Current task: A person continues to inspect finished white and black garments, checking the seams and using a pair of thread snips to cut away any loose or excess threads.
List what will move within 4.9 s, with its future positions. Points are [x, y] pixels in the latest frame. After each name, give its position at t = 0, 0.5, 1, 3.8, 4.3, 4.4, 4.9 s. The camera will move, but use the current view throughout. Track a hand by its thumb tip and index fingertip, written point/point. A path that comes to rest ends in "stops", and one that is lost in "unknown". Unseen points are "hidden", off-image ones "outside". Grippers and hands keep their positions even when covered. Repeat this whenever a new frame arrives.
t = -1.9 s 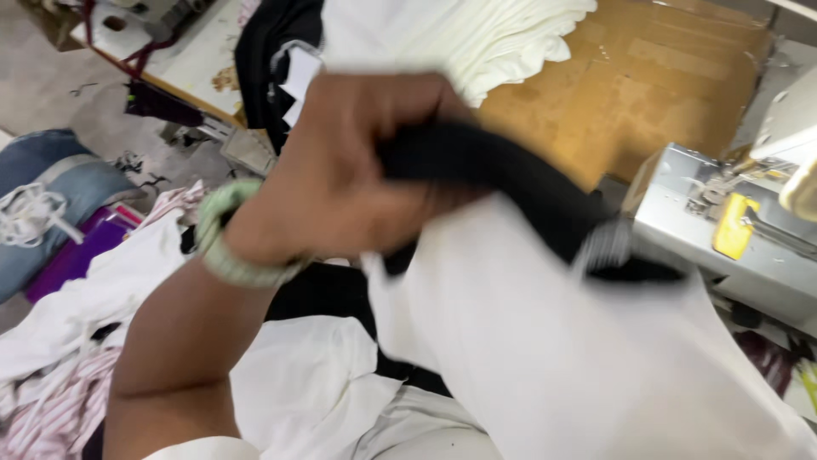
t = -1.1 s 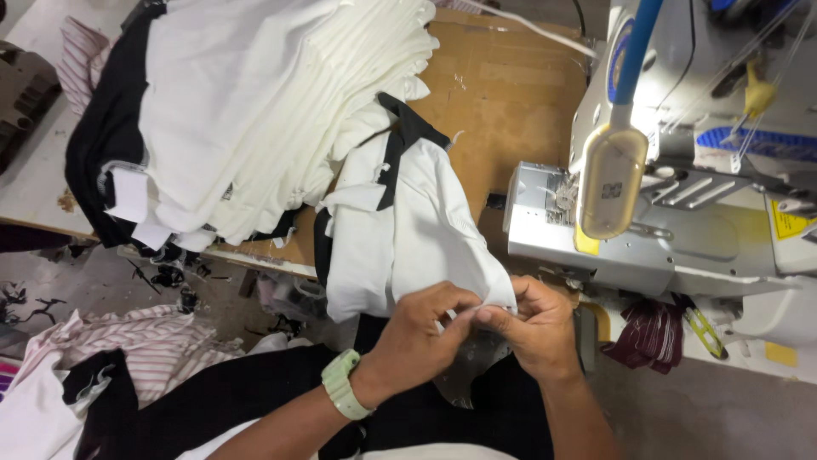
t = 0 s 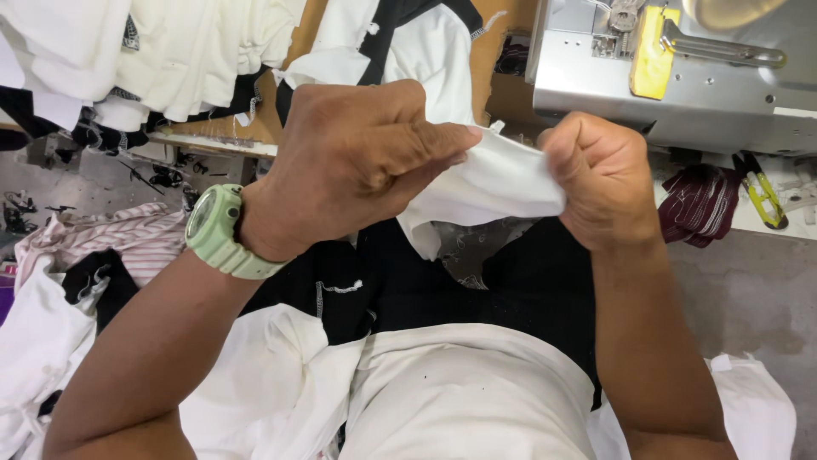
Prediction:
white shirt with black trim: [428, 109] [430, 121] [436, 136] [507, 140] [480, 154] [485, 160] [457, 175]
left hand: [459, 149]/[480, 135] [448, 166]/[465, 154] [423, 167]/[450, 172] [546, 92]/[531, 76] [481, 225]/[464, 211] [473, 243]/[454, 217] [279, 223]/[291, 217]
right hand: [555, 158]/[550, 181] [554, 157]/[546, 178] [492, 200]/[510, 191] [556, 169]/[548, 190] [521, 225]/[513, 207] [527, 222]/[522, 194] [534, 244]/[530, 218]

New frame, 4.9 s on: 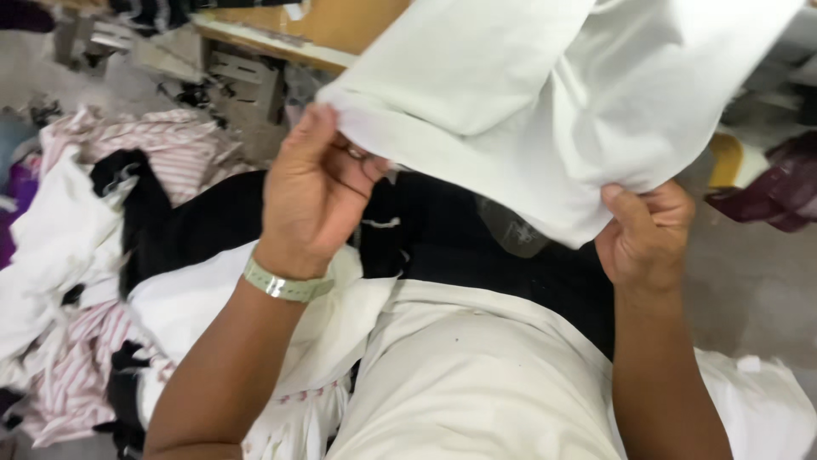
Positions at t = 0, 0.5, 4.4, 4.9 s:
white shirt with black trim: [549, 96] [528, 129] [581, 73] [581, 95]
left hand: [338, 121]/[352, 116] [348, 210]/[373, 205] unknown
right hand: [611, 196]/[613, 166] [625, 155]/[622, 132] [749, 57]/[705, 96] [736, 54]/[707, 96]

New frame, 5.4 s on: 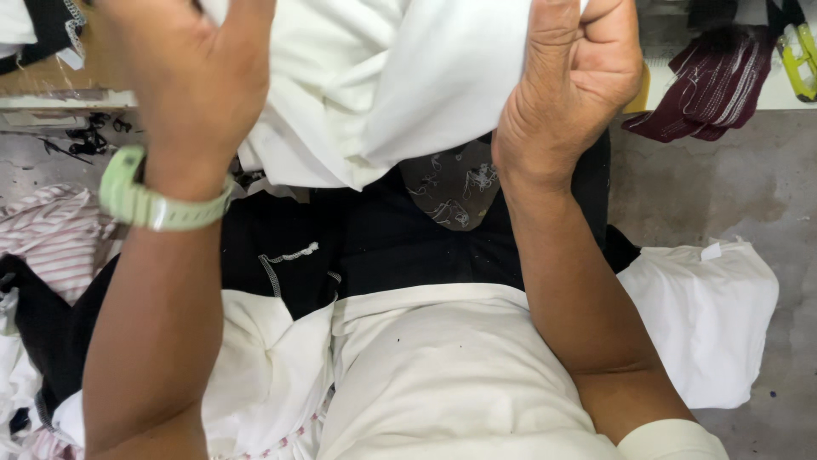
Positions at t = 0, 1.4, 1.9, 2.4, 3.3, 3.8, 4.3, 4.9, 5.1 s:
white shirt with black trim: [383, 83] [400, 74] [394, 65] [374, 79] [447, 68] [428, 69] [482, 77] [493, 79] [493, 79]
right hand: outside/[554, 41] outside/[561, 47] outside/[575, 53] outside/[561, 40] [512, 60]/[511, 63] [508, 92]/[491, 104] [660, 139]/[560, 56] [804, 75]/outside [801, 75]/[811, 59]

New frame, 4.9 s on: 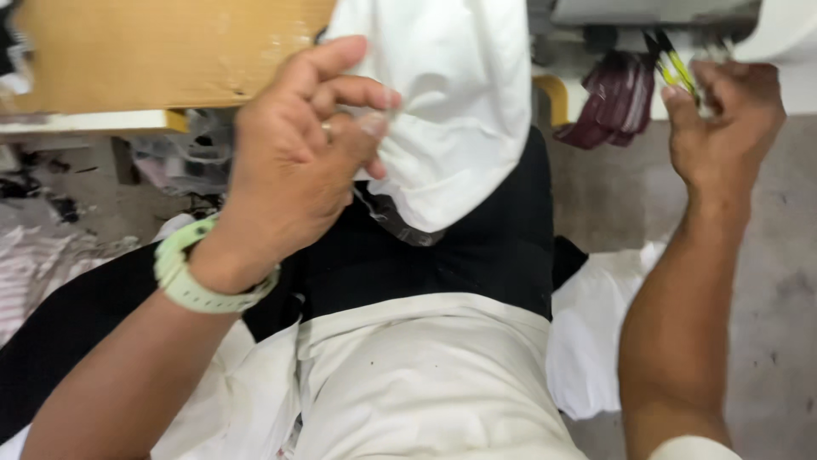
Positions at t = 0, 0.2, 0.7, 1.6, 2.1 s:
white shirt with black trim: [440, 102] [440, 102] [440, 102] [432, 70] [255, 131]
yellow thread snips: [674, 70] [671, 70] [615, 112] [756, 120] [692, 75]
left hand: [379, 122]/[362, 54] [322, 70]/[337, 52] [302, 66]/[316, 63] [493, 170]/[485, 134] [103, 123]/[93, 113]
right hand: [679, 93]/[705, 65] [678, 95]/[683, 82] [590, 112]/[623, 77] [750, 114]/[766, 99] [668, 71]/[686, 55]

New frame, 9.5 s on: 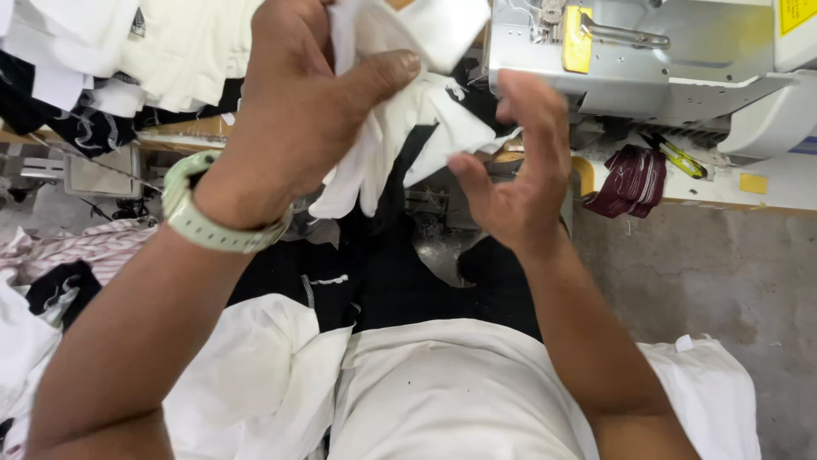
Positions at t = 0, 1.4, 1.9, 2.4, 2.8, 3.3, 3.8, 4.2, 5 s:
white shirt with black trim: [402, 115] [332, 285] [446, 260] [509, 209] [475, 309] [744, 435] [669, 420] hidden hidden
white shirt with black trim: [64, 36] [64, 36] [64, 36] [64, 36] [64, 36] [64, 36] [64, 36] [64, 36] outside
right hand: [455, 161]/[502, 90] [550, 197]/[547, 190] [706, 346]/[758, 333] unknown

